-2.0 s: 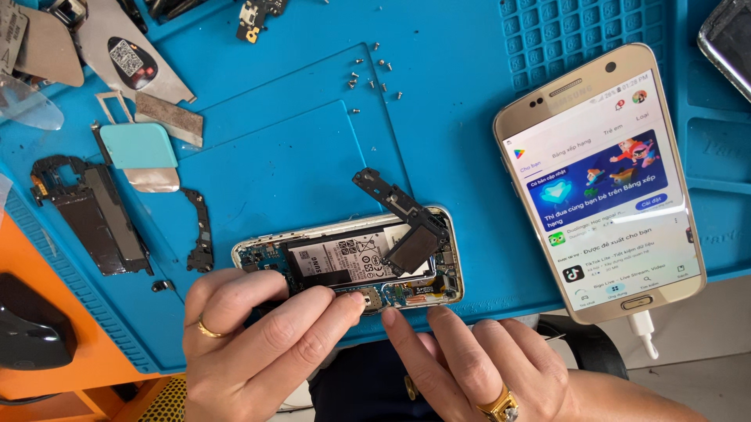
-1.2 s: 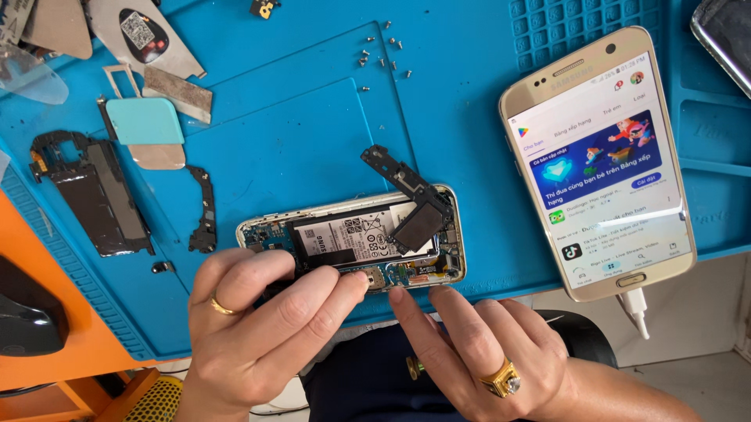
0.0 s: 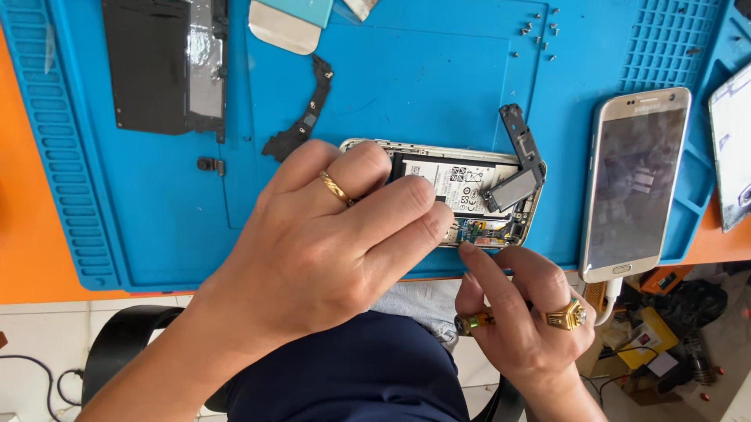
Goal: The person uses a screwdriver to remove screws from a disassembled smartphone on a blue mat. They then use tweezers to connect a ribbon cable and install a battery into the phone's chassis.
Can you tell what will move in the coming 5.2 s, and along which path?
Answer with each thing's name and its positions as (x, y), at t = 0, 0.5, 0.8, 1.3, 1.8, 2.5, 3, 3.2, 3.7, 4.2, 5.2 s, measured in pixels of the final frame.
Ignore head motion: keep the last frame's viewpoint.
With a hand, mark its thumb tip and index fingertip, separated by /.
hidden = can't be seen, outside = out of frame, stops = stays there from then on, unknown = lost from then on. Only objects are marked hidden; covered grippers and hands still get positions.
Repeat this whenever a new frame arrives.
yellow-green precision screwdriver: (473, 321) (471, 322) (474, 321) (468, 322) (459, 338) (454, 339) (450, 344) (462, 334) (458, 324) (455, 331) (449, 342)
left hand: (436, 189)/(418, 214) (434, 185)/(429, 216) (443, 194)/(446, 209) (438, 220)/(450, 216) (435, 240)/(450, 231) (435, 269)/(436, 239) (440, 247)/(439, 227) (439, 213)/(444, 216) (430, 216)/(439, 222) (455, 248)/(450, 222) (431, 268)/(445, 251)
right hand: (470, 283)/(465, 247) (471, 270)/(456, 253) (470, 283)/(476, 241) (480, 276)/(453, 250) (442, 299)/(443, 269) (411, 358)/(435, 267) (426, 316)/(435, 277) (455, 292)/(454, 272) (449, 295)/(441, 258) (472, 291)/(438, 268) (445, 313)/(430, 285)

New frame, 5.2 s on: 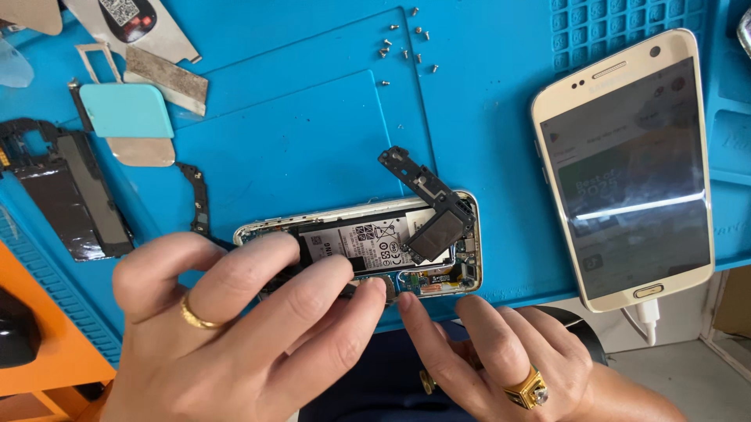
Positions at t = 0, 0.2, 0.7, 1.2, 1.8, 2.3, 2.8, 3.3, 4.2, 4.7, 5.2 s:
black L-shaped loudspeaker module: (435, 209) (435, 209) (435, 209) (435, 209) (435, 209) (435, 209) (435, 209) (435, 209) (435, 209) (443, 275) (457, 241)
black curved tweezers: (229, 249) (216, 240) (227, 237) (229, 232) (230, 232) (231, 235) (231, 240) (235, 241) (346, 278) (406, 298) (433, 291)
yellow-green precision screwdriver: (429, 381) (428, 382) (427, 384) hidden hidden (425, 381) (418, 385) (420, 379) (429, 379) (502, 404) (474, 363)
left hand: (362, 319)/(373, 299) (362, 297)/(372, 283) (373, 302)/(378, 284) (375, 322)/(381, 285) (369, 300)/(379, 285) (373, 300)/(363, 292) (369, 303)/(371, 285) (369, 298)/(379, 285) (419, 295)/(356, 244) (411, 291)/(389, 283) (427, 284)/(402, 296)
right hand: (429, 343)/(401, 318) (429, 343)/(401, 320) (421, 342)/(401, 316) (421, 339)/(396, 315) (419, 337)/(396, 311) (422, 331)/(398, 308) (398, 330)/(397, 310) (410, 331)/(402, 307) (430, 338)/(404, 293) (497, 351)/(484, 303) (509, 317)/(462, 264)

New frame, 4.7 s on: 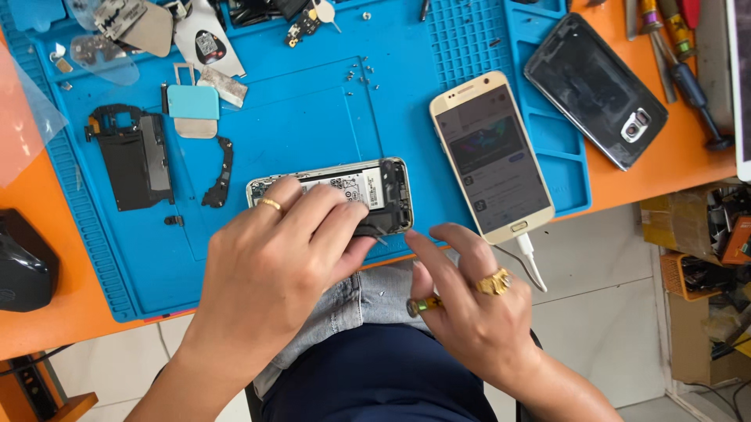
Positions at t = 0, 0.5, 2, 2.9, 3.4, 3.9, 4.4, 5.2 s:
black L-shaped loudspeaker module: (385, 216) (393, 200) (385, 207) (386, 214) (384, 215) (384, 218) (381, 220) (390, 215)
black curved tweezers: (361, 231) (379, 229) (367, 186) (367, 132) (396, 130) (354, 191) (358, 187) (274, 260)
yellow-green precision screwdriver: (426, 304) (412, 294) (405, 287) (402, 289) (403, 289) (402, 289) (400, 288) (405, 278)
left hand: (366, 231)/(350, 214) (377, 230)/(358, 226) (369, 218)/(348, 215) (392, 161)/(368, 170) (373, 150)/(366, 169) (362, 218)/(341, 220) (345, 203)/(340, 211) (277, 248)/(297, 206)
right hand: (420, 265)/(411, 236) (436, 264)/(399, 216) (421, 240)/(397, 210) (427, 245)/(396, 213) (423, 238)/(397, 215) (419, 238)/(395, 212) (439, 253)/(395, 211) (371, 254)/(391, 211)

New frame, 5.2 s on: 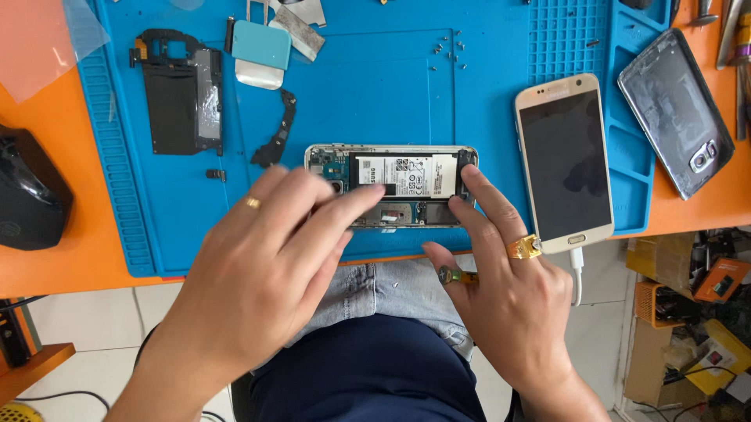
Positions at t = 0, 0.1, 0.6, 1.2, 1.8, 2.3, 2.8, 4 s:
black L-shaped loudspeaker module: (447, 209) (448, 210) (446, 212) (470, 187) stops
black wireless charging coil cover: (182, 96) (182, 96) (182, 96) (186, 86) (77, 58) (340, 182) (378, 245) (387, 205)
black curved tweezers: (344, 239) (331, 249) (146, 202) (216, 148) outside (182, 271) (294, 303) (329, 229)
yellow-green precision screwdriver: (460, 277) (457, 268) (459, 262) (429, 256) (434, 271) (450, 276) (440, 200) (492, 259)
left hand: (349, 227)/(379, 185) (312, 248)/(340, 206) (176, 186)/(160, 150) (232, 155)/(203, 128) outside (268, 244)/(273, 251) (363, 313)/(360, 214) (369, 252)/(369, 163)
right hand: (424, 246)/(455, 205) (421, 234)/(456, 211) (430, 226)/(459, 217) (413, 228)/(435, 209) (454, 228)/(420, 199) (392, 256)/(402, 187) (398, 220)/(384, 218) (465, 237)/(450, 223)

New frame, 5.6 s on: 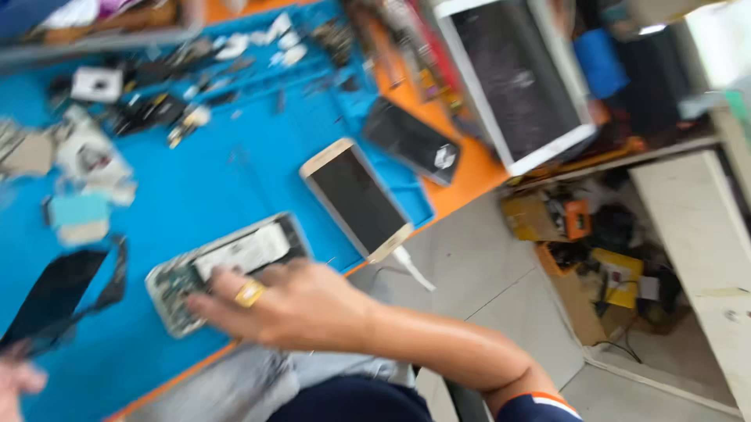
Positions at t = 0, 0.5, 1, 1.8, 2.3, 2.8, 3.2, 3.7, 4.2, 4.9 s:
black wireless charging coil cover: hidden hidden (47, 334) (146, 311) (260, 204) (250, 216) stops
black curved tweezers: hidden hidden hidden outside outside (46, 393) (147, 408) (152, 410) (98, 419) outside
yellow-green precision screwdriver: hidden hidden hidden (263, 330) (320, 219) (322, 237) (249, 351) (217, 355) (218, 342) (205, 355)
tiny black camera module: (39, 351) (39, 351) (39, 351) (39, 351) (39, 351) (116, 351) (173, 351) (165, 343) (163, 338) (161, 332)

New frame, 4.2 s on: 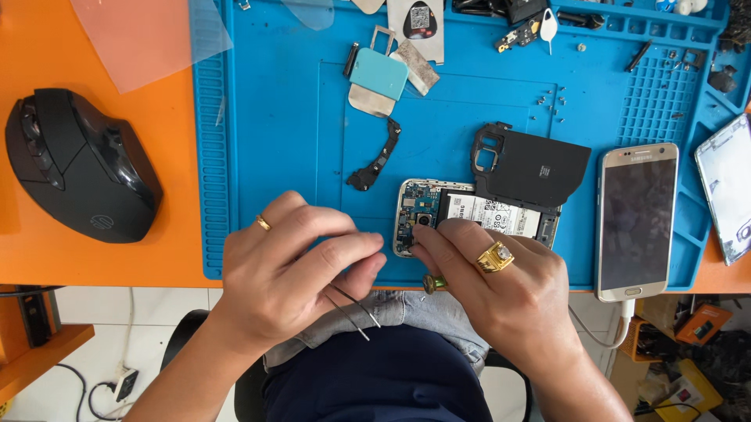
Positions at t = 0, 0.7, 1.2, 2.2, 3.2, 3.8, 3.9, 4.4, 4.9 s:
black wireless charging coil cover: (532, 168) (532, 168) (532, 168) (532, 168) (532, 168) (520, 171) (519, 165) (496, 244) (463, 250)
black curved tweezers: (346, 305) (335, 317) (371, 311) (360, 312) (374, 309) (373, 306) (359, 299) (416, 310) (391, 291)
yellow-green precision screwdriver: (438, 282) (419, 285) (447, 284) (436, 304) (467, 292) (551, 226) (557, 212) (568, 308) (540, 312)
tiny black camera module: (407, 255) (396, 241) (404, 244) hidden hidden (435, 271) (435, 271) hidden hidden
left hand: (384, 257)/(376, 237) (382, 272)/(368, 254) (392, 259)/(395, 244) (388, 255)/(388, 249) (408, 256)/(408, 246) (378, 239)/(404, 243) (379, 234)/(387, 225) (469, 278)/(460, 246) (417, 283)/(443, 242)
right hand: (416, 253)/(421, 230) (419, 250)/(407, 229) (424, 260)/(427, 226) (431, 266)/(411, 234) (453, 257)/(455, 236) (524, 214)/(552, 160) (526, 209)/(556, 154) (507, 276)/(543, 232) (483, 297)/(529, 241)

